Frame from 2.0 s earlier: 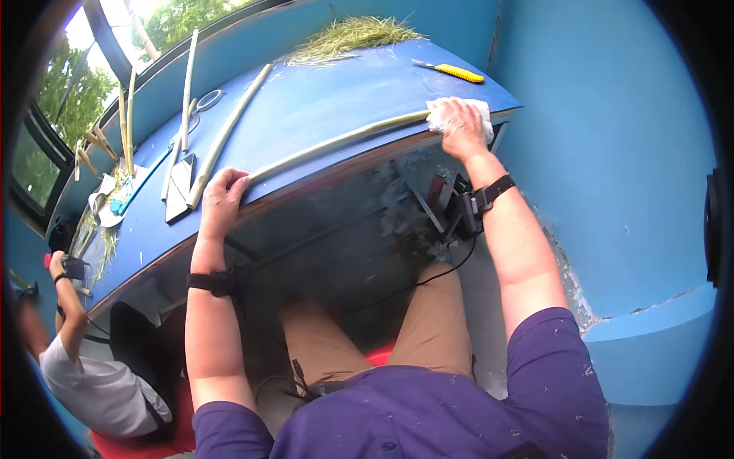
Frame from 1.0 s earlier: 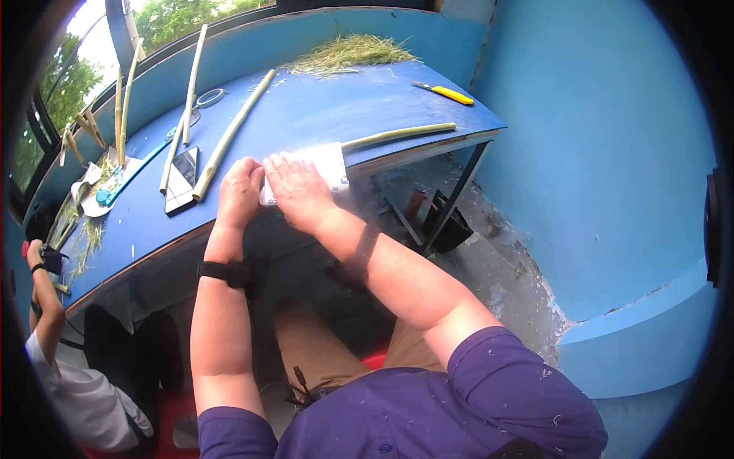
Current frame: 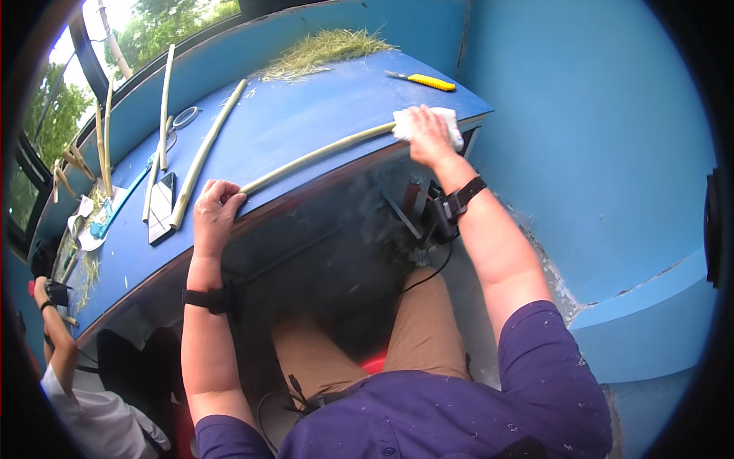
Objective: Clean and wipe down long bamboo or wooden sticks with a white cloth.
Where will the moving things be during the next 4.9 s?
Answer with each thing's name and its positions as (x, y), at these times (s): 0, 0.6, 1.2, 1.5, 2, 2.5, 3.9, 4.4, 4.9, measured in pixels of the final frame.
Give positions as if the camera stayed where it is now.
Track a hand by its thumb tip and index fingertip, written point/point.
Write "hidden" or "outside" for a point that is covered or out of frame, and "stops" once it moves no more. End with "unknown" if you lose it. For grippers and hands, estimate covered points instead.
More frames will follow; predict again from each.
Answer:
white cloth: (429, 125) (293, 183) (427, 121) (428, 121) (298, 178) (418, 122) (313, 167) (430, 116) (392, 132)
thin bamboo stick: (327, 150) (329, 150) (322, 146) (322, 150) (330, 147) (316, 153) (346, 140) (320, 146) (320, 146)
right hand: (417, 138)/(411, 110) (278, 209)/(255, 176) (415, 132)/(402, 105) (414, 134)/(403, 107) (283, 207)/(266, 170) (406, 136)/(393, 108) (299, 193)/(285, 160) (413, 121)/(404, 102) (372, 139)/(367, 117)

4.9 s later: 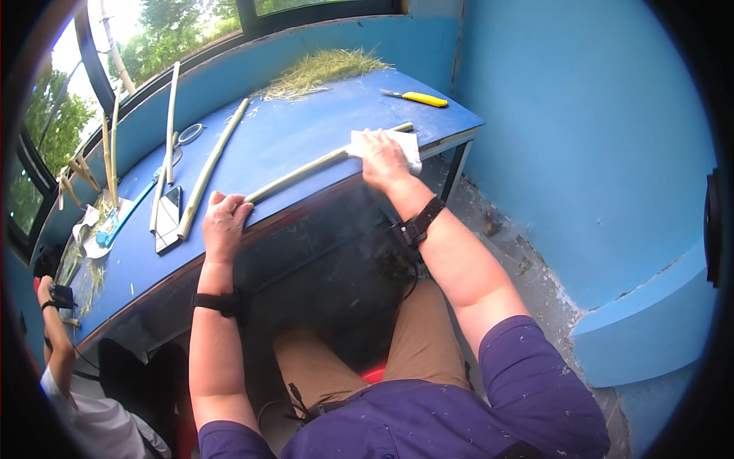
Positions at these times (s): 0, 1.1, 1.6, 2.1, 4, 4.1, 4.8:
white cloth: (389, 148) (385, 121) stops
thin bamboo stick: (321, 162) (293, 123) (364, 161) (352, 210) (262, 198) (253, 170) (144, 212)
left hand: (245, 203)/(241, 203) (263, 194)/(255, 198) (316, 228)/(300, 227) (267, 271)/(255, 268) (219, 247)/(207, 248) (204, 242)/(195, 245) (145, 241)/(140, 242)
right hand: (370, 155)/(365, 134) (321, 123)/(330, 116) (373, 111)/(371, 132) (451, 131)/(445, 147) (418, 173)/(405, 176) (418, 176)/(407, 177) (415, 191)/(408, 190)

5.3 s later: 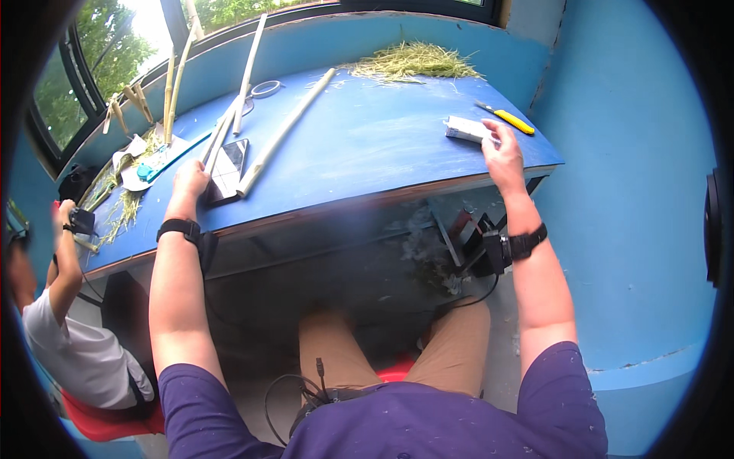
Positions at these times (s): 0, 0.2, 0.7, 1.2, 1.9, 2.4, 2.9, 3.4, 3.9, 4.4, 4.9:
white cloth: (470, 131) (472, 130) (470, 131) (466, 129) (436, 155) (374, 168) (499, 144) (481, 155) (377, 172) (516, 160) (427, 164)
thin bamboo stick: (213, 139) (212, 143) (207, 156) stops
pale green bamboo stick: (225, 131) (221, 132) (216, 87) (401, 155) (397, 163) (424, 156) (408, 158) (415, 165) (426, 168) (415, 167) (388, 169)
left hand: (206, 172)/(202, 170) (207, 172)/(200, 177) (200, 168)/(197, 169) (329, 180)/(328, 167) (338, 181)/(337, 171) (328, 181)/(326, 176) (331, 177)/(329, 168) (333, 177)/(329, 168) (333, 178)/(326, 172) (329, 181)/(322, 174) (329, 179)/(328, 170)
right hand: (488, 137)/(488, 124) (483, 144)/(478, 126) (483, 146)/(478, 134) (471, 138)/(462, 121) (419, 167)/(404, 148) (361, 190)/(349, 171) (508, 156)/(491, 137) (477, 162)/(468, 144) (366, 193)/(356, 166) (511, 172)/(505, 147) (414, 181)/(411, 151)

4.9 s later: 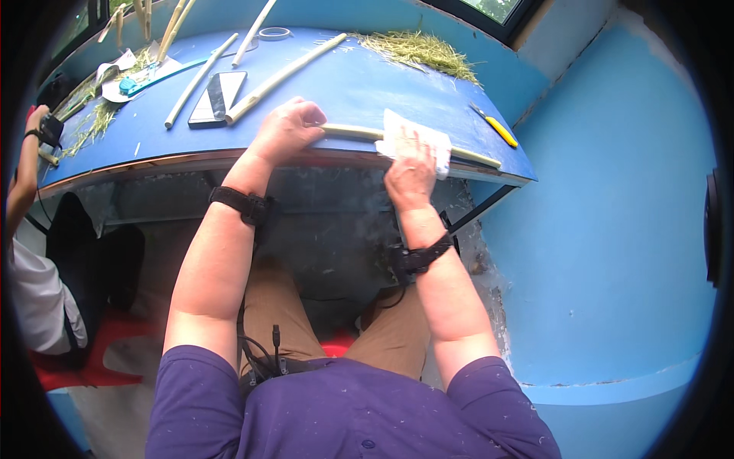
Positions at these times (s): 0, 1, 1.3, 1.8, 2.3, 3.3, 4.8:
white cloth: (414, 142) (468, 152) (437, 145) (350, 135) (478, 153) (354, 136) (356, 136)
pale green bamboo stick: (378, 135) (402, 136) (397, 135) (403, 137) (400, 133) stops
right hand: (398, 155)/(402, 126) (476, 164)/(477, 146) (443, 158)/(444, 136) (343, 144)/(337, 123) (481, 167)/(479, 143) (341, 148)/(335, 122) (336, 147)/(330, 120)

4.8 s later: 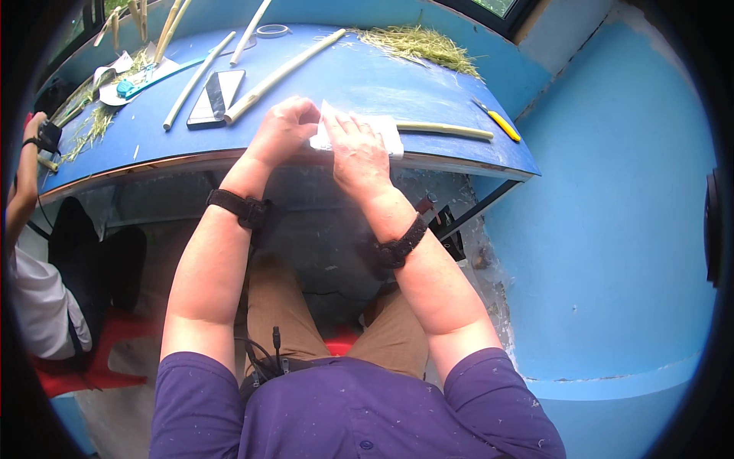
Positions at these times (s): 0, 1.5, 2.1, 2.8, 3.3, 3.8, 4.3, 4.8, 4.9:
white cloth: (358, 133) (361, 132) (469, 137) (467, 142) (361, 131) (485, 146) (475, 145) (360, 129) (357, 128)
right hand: (338, 144)/(331, 117) (361, 147)/(353, 123) (466, 144)/(454, 124) (459, 149)/(453, 131) (352, 143)/(345, 120) (477, 152)/(473, 133) (466, 148)/(461, 132) (343, 140)/(335, 114) (342, 139)/(335, 114)

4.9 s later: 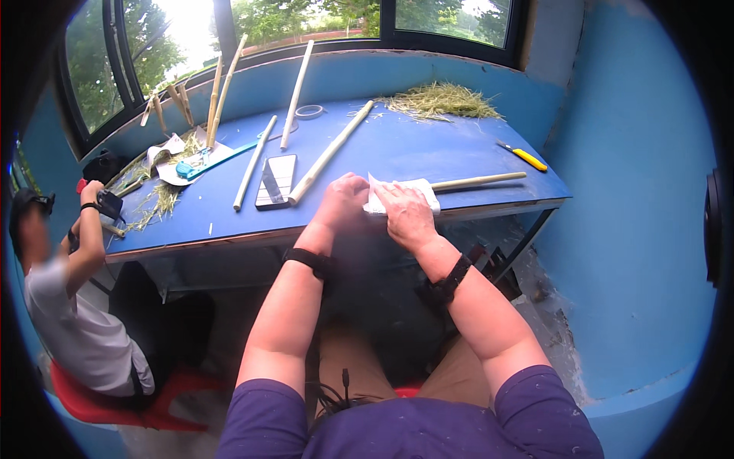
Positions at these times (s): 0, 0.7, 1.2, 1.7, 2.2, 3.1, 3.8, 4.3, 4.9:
white cloth: (403, 196) (513, 183) (479, 185) (412, 191) (514, 181) (468, 188) (466, 187) (523, 187) (402, 192)
right hand: (392, 207)/(382, 186) (505, 191)/(498, 176) (469, 194)/(462, 178) (404, 203)/(396, 188) (504, 186)/(497, 173) (460, 199)/(456, 179) (459, 199)/(453, 181) (515, 192)/(508, 175) (393, 204)/(388, 183)

